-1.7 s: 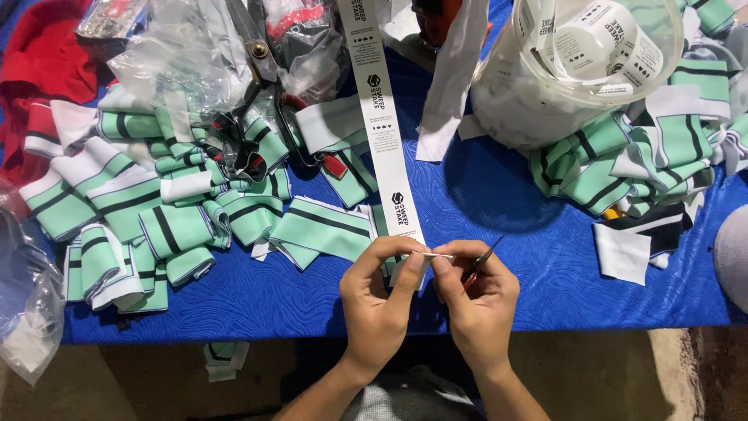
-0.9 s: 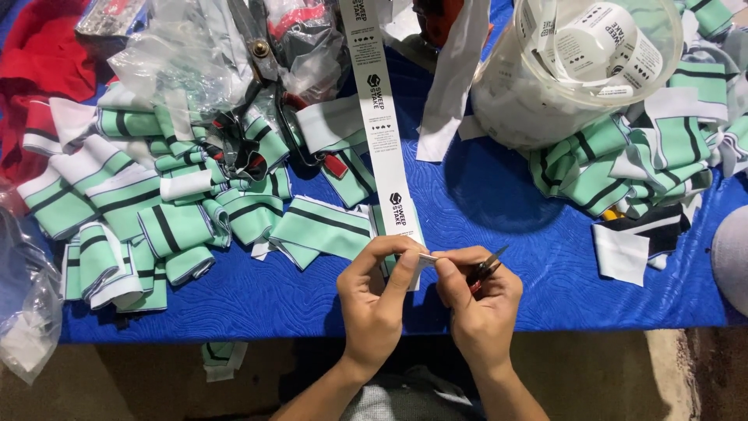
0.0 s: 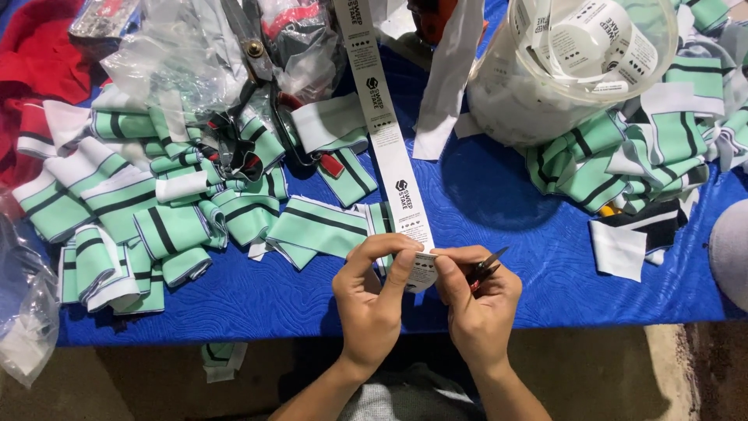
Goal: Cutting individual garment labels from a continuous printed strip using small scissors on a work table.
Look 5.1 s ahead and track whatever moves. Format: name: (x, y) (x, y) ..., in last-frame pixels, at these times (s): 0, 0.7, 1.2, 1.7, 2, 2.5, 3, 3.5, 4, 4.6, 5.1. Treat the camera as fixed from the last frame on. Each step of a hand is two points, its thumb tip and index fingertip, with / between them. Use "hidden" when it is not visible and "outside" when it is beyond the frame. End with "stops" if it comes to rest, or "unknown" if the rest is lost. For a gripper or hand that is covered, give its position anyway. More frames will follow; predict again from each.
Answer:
red and green thread snips: (482, 270) (489, 267) (488, 267) (483, 274) (482, 275) (482, 274) (481, 274) (479, 272) (468, 276) (461, 276) (465, 263)
left hand: (411, 254)/(415, 249) (430, 259)/(429, 255) (409, 251)/(409, 246) (425, 253)/(424, 245) (425, 251)/(426, 246) (425, 252)/(425, 245) (426, 252)/(425, 245) (436, 258)/(432, 255) (405, 246)/(412, 242) (398, 244)/(406, 240) (422, 255)/(423, 253)
right hand: (443, 260)/(435, 261) (451, 257)/(444, 258) (471, 273)/(479, 231) (471, 285)/(480, 246) (472, 282)/(481, 247) (472, 282)/(481, 245) (471, 281)/(482, 246) (469, 278)/(480, 245) (458, 285)/(471, 251) (450, 282)/(460, 249) (456, 273)/(469, 239)

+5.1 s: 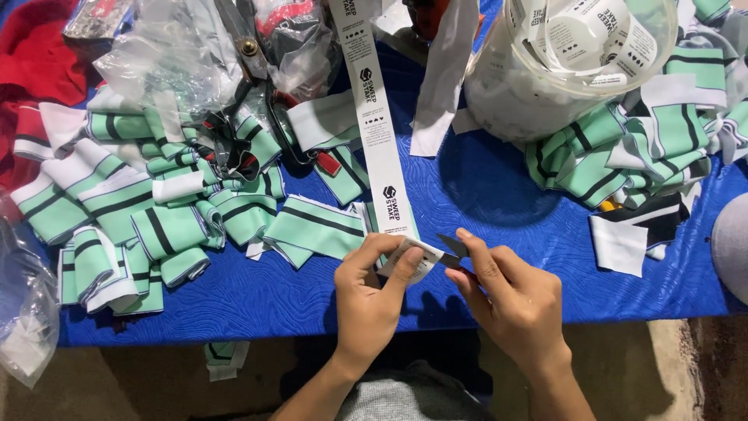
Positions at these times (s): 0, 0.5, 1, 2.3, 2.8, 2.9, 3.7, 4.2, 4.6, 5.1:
red and green thread snips: (462, 260) (459, 254) (457, 255) (461, 258) (457, 257) (457, 257) (454, 257) (452, 256) (449, 254) (445, 255)
left hand: (418, 252)/(419, 250) (428, 257)/(424, 255) (427, 257)/(424, 253) (422, 254)/(420, 252) (422, 255)/(419, 251) (422, 255)/(420, 253) (427, 259)/(424, 255) (428, 260)/(427, 258) stops
right hand: (453, 270)/(465, 235) (449, 266)/(460, 231) (448, 266)/(457, 233) (451, 270)/(463, 236) (454, 268)/(462, 238) (454, 267)/(461, 240) (452, 265)/(455, 240) stops

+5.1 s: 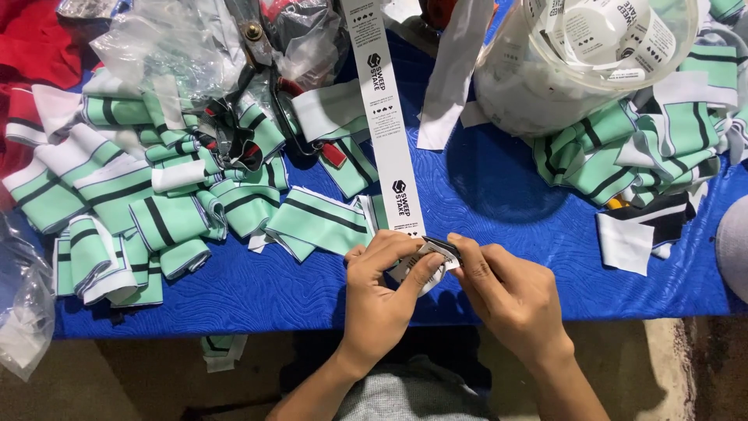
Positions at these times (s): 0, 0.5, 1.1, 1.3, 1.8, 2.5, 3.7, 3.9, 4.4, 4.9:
white printed label strip: (386, 126) (381, 128) (379, 136) (397, 173) stops
red and green thread snips: (452, 251) (473, 218) (481, 233) stops
single white printed label: hidden (429, 263) (512, 173) (461, 101) (417, 114) (431, 120) (602, 28) (601, 18) stops
left hand: (440, 259)/(435, 256) (432, 256)/(427, 252) (446, 270)/(452, 267) (443, 176)/(409, 126) (396, 109)/(406, 98) (417, 123)/(419, 75) (425, 190)/(421, 117) (425, 189)/(421, 117) (413, 205)/(400, 108) (427, 208)/(417, 100)
right hand: (458, 259)/(458, 236) (482, 227)/(493, 180) (554, 162)/(554, 171) (492, 97)/(505, 91) (435, 121)/(444, 117) (434, 126)/(447, 98) (618, 50)/(629, 22) (607, 47)/(635, 10) (586, 80)/outside (412, 156)/(421, 152)

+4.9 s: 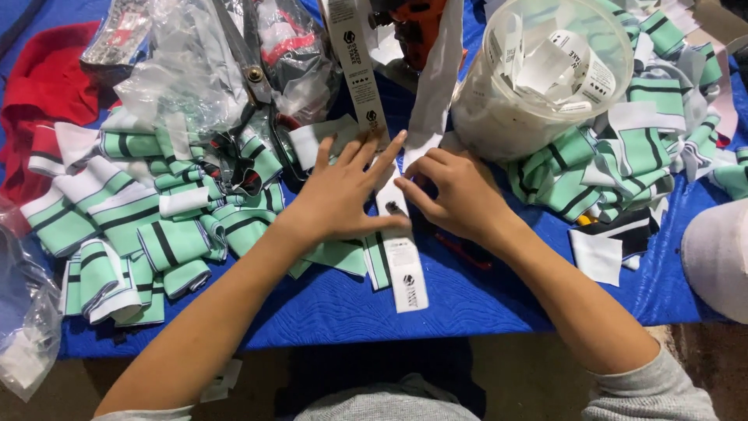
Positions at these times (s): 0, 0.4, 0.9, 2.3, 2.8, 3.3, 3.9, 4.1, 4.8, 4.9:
white printed label strip: (389, 196) (387, 180) (414, 151) (395, 165) (411, 166) (403, 166) (393, 166) (395, 165) (388, 169) (389, 171)
left hand: (415, 228)/(404, 132) (385, 172)/(377, 148) (407, 175)/(392, 108) (404, 180)/(414, 137) (412, 174)/(414, 165) (412, 182)/(421, 165) (409, 179)/(416, 165) (409, 178)/(415, 165) (404, 178)/(415, 172) (402, 175)/(414, 171)
right hand: (400, 180)/(408, 177) (397, 188)/(402, 185) (433, 143)/(431, 145) (435, 180)/(418, 167) (423, 180)/(425, 175) (421, 180)/(423, 172) (422, 178)/(425, 169) (424, 178)/(425, 171) stops

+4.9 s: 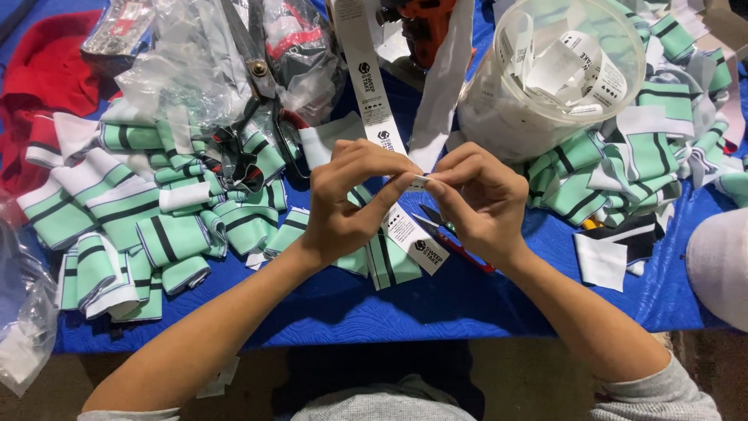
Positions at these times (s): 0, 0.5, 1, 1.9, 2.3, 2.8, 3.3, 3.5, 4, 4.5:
white printed label strip: (409, 179) (409, 176) (407, 171) (404, 164) (405, 168) (379, 152) (367, 146) (374, 149) (392, 136) (385, 126)
red and green thread snips: (450, 240) (450, 240) (450, 240) (450, 240) (450, 240) (450, 240) (447, 216) (445, 179) (580, 152) (551, 191)
left hand: (408, 176)/(420, 172) (401, 164)/(414, 163) (398, 157)/(414, 158) (414, 164)/(418, 150) (399, 158)/(412, 154) (368, 134)/(387, 134) (360, 130)/(371, 125) (367, 136)/(375, 131) (442, 238)/(455, 235) (437, 204)/(443, 194)
right hand: (428, 182)/(427, 177) (427, 173)/(423, 171) (425, 170)/(421, 171) (427, 164)/(426, 166) (419, 170)/(417, 170) (414, 185)/(417, 164) (442, 231)/(451, 215) (450, 180)/(450, 181) (518, 187)/(490, 165) (463, 203)/(464, 206)

